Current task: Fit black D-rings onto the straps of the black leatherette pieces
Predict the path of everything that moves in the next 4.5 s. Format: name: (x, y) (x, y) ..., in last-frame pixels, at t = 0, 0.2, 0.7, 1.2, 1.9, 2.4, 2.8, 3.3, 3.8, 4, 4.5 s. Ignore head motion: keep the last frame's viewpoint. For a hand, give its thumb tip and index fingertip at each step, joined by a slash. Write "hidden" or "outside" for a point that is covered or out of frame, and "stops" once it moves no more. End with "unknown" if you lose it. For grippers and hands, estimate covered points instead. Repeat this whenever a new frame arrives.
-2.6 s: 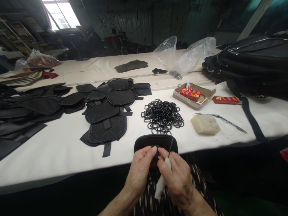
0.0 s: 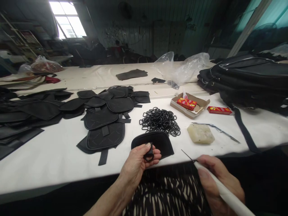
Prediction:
white-handled awl: (220, 189) (221, 180) (249, 160) (243, 157) (257, 158) (258, 150) (237, 141) (246, 145) (196, 141) (193, 141) (187, 133)
black leatherette piece with strap: (153, 145) (153, 144) (156, 140) (159, 141) (160, 137) (160, 131) (160, 131) (160, 132) (160, 133) stops
black D-ring: (149, 158) (149, 157) (153, 153) (154, 152) (155, 148) (158, 143) (159, 143) (160, 142) hidden hidden hidden
left hand: (151, 144)/(155, 148) (151, 144)/(155, 148) (158, 141)/(160, 144) (158, 140)/(161, 146) (158, 138)/(161, 141) (161, 137)/(163, 136) (160, 137)/(163, 136) (161, 136)/(164, 135) (161, 135)/(166, 138) (161, 136)/(166, 138) (159, 135)/(165, 141)
right hand: (200, 167)/(198, 161) (200, 163)/(202, 163) (225, 151)/(228, 149) (227, 148)/(227, 151) (235, 146)/(232, 150) (234, 134)/(234, 146) (220, 129)/(221, 140) (224, 131)/(223, 141) (182, 133)/(181, 141) (179, 134)/(179, 141) (175, 130)/(178, 135)

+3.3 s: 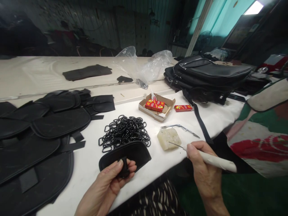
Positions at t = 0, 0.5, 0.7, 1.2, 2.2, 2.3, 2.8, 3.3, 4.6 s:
white-handled awl: (208, 158) (164, 166) (161, 165) (154, 157) (172, 167) (174, 167) (176, 169) (166, 171) (153, 147)
black leatherette piece with strap: (125, 157) (124, 162) (123, 162) (122, 165) (124, 169) (123, 167) (126, 169) (125, 173) (123, 174)
left hand: (127, 162)/(130, 161) (124, 166)/(132, 165) (124, 167)/(131, 167) (122, 167)/(130, 174) (122, 169)/(129, 179) (124, 169)/(132, 174) (131, 177)/(138, 178) (130, 179)/(134, 190) (129, 179)/(130, 197)
right hand: (189, 145)/(190, 154) (148, 160)/(150, 167) (146, 160)/(148, 166) (141, 155)/(145, 161) (163, 159)/(167, 172) (166, 159)/(172, 172) (165, 162)/(170, 175) (147, 168)/(152, 177) (139, 154)/(144, 160)

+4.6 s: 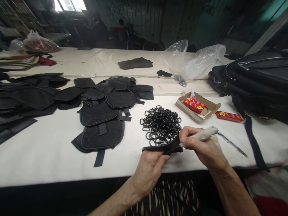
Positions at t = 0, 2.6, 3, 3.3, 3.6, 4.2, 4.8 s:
white-handled awl: (198, 137) hidden (215, 184) (215, 180) (189, 171) (162, 148) (176, 137)
black leatherette piece with strap: (99, 113) (93, 114) (100, 110) (122, 155) (149, 169) (150, 171) (152, 169)
left hand: (169, 154)/(168, 167) (94, 133)/(110, 125) (98, 114)/(103, 110) (125, 136)/(124, 139) (149, 147)/(153, 149) (151, 144)/(151, 148) (151, 143)/(153, 141)

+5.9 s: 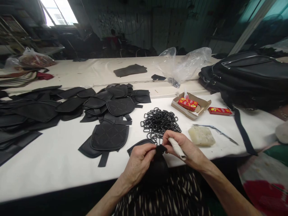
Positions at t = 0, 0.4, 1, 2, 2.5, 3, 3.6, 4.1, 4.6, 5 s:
white-handled awl: (176, 147) (175, 153) (171, 153) hidden hidden (149, 179) (165, 180) (164, 179) (164, 182) (164, 177)
black leatherette piece with strap: (153, 165) (153, 165) (153, 163) hidden hidden (146, 152) (144, 155) (146, 161) (147, 163) (146, 159)
black D-ring: (160, 149) (155, 144) (157, 146) hidden hidden hidden hidden hidden hidden hidden
right hand: (164, 147)/(166, 147) (161, 147)/(162, 144) (160, 146)/(162, 143) unknown

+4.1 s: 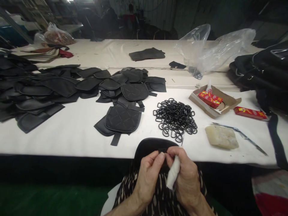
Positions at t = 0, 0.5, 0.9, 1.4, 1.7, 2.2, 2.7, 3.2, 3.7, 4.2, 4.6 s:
white-handled awl: (174, 169) (175, 172) (175, 168) (175, 163) (173, 163) (179, 173) (191, 172) (190, 151) (188, 158) (187, 156) (190, 157)
black leatherette piece with strap: (157, 148) (158, 151) (158, 147) (157, 141) (156, 142) (158, 140) (159, 151) (162, 142) (162, 143) (162, 143) (161, 147)
black D-ring: hidden hidden hidden hidden hidden hidden (156, 179) (162, 159) (160, 163) (160, 165) (160, 172)

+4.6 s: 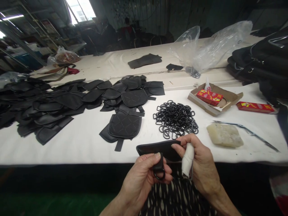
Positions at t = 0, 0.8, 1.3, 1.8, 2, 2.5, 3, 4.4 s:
white-handled awl: (188, 158) (171, 175) (167, 175) (168, 177) (171, 177) (253, 177) (272, 159) (212, 158)
black leatherette piece with strap: (159, 150) (158, 140) (159, 140) (159, 141) (159, 141) (165, 138) (168, 136) (168, 140)
black D-ring: (159, 175) (159, 155) (158, 155) (158, 156) (158, 157) (166, 153) (169, 149) hidden
left hand: (161, 152)/(167, 161) (160, 142)/(161, 149) (160, 142)/(161, 150) (160, 142)/(161, 149) (160, 142)/(162, 149) (169, 142)/(169, 142) (170, 141)/(172, 141) (170, 142)/(174, 146)
right hand: (176, 145)/(178, 145) (164, 161)/(162, 164) (164, 163)/(159, 162) (164, 164)/(160, 167) (165, 163)/(163, 167) (233, 162)/(222, 152) (252, 140)/(248, 149) (194, 146)/(191, 152)

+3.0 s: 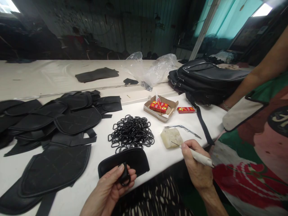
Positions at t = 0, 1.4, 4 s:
white-handled awl: (196, 156) (161, 175) hidden
black leatherette piece with strap: (124, 163) (121, 171) hidden
black leatherette piece with strap: (55, 170) (55, 170) (48, 181)
left hand: (126, 169)/(129, 168) (122, 174)/(129, 175) (21, 178)/(29, 163)
right hand: (184, 144)/(184, 152) (146, 168)/(146, 176) unknown

